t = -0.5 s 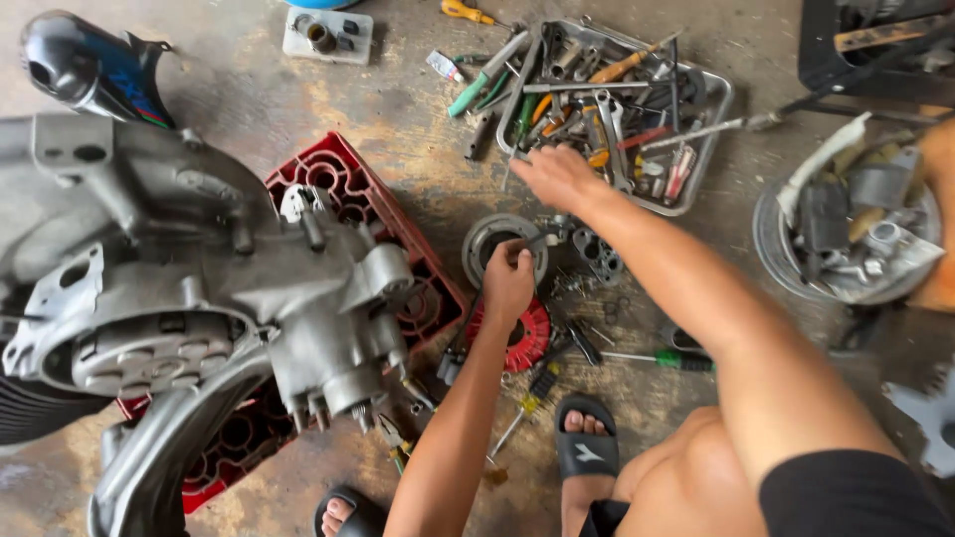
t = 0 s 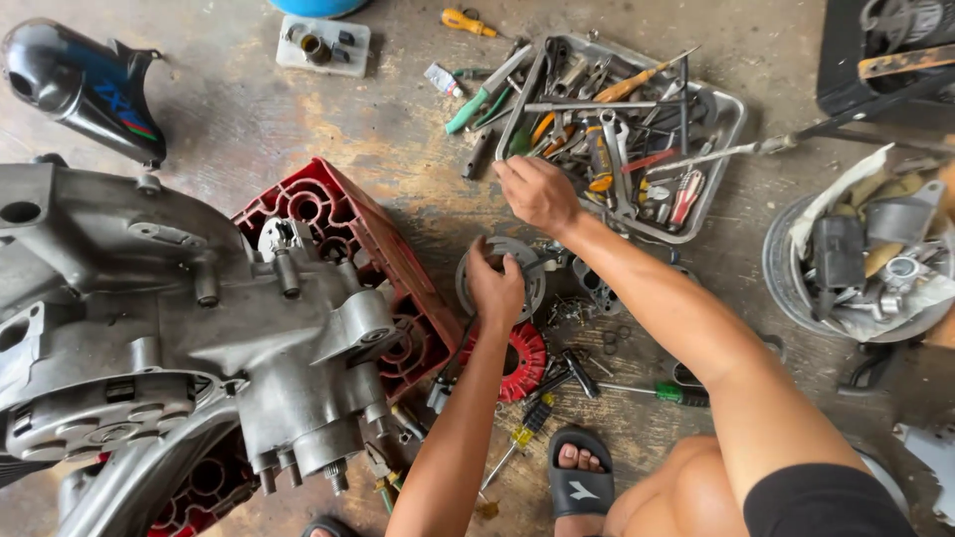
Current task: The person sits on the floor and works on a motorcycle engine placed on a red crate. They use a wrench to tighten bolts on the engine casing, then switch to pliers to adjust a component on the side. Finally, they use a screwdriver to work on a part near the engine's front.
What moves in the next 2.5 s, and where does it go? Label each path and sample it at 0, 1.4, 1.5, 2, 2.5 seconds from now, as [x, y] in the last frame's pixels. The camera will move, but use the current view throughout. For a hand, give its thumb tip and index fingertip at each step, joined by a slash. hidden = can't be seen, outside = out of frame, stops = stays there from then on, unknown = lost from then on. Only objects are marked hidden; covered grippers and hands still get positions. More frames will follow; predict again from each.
green-handled screwdriver: [530, 125] [534, 196] [536, 195] [568, 180] [570, 190]
left hand: [507, 256]/[483, 235] [543, 220]/[532, 216] [545, 219]/[533, 214] [580, 212]/[565, 205] [583, 217]/[572, 214]
right hand: [502, 175]/[498, 164] [647, 140]/[633, 136] [639, 130]/[634, 117] [600, 109]/[608, 91] [612, 123]/[613, 112]

